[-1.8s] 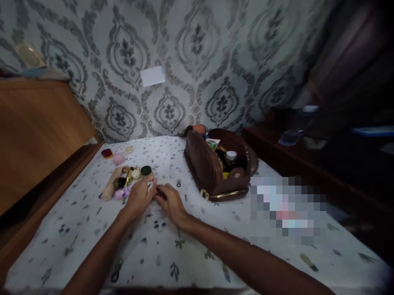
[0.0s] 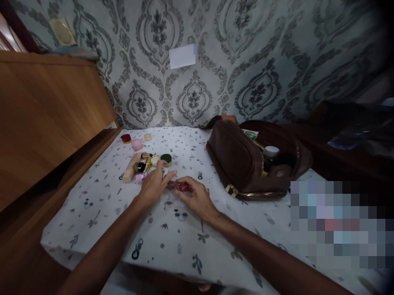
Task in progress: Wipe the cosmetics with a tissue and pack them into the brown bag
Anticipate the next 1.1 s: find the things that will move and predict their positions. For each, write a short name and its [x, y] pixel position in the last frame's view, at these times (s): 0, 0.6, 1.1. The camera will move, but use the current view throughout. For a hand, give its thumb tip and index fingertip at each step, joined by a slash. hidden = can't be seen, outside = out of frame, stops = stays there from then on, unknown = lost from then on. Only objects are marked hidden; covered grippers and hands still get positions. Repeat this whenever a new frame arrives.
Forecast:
red lip gloss tube with silver cap: [178, 186] [175, 192] [184, 195]
left hand: [174, 171]/[169, 166] [153, 200]/[162, 193] [180, 200]/[185, 200]
right hand: [177, 191]/[175, 185] [184, 196]/[181, 192] [183, 199]/[178, 195]

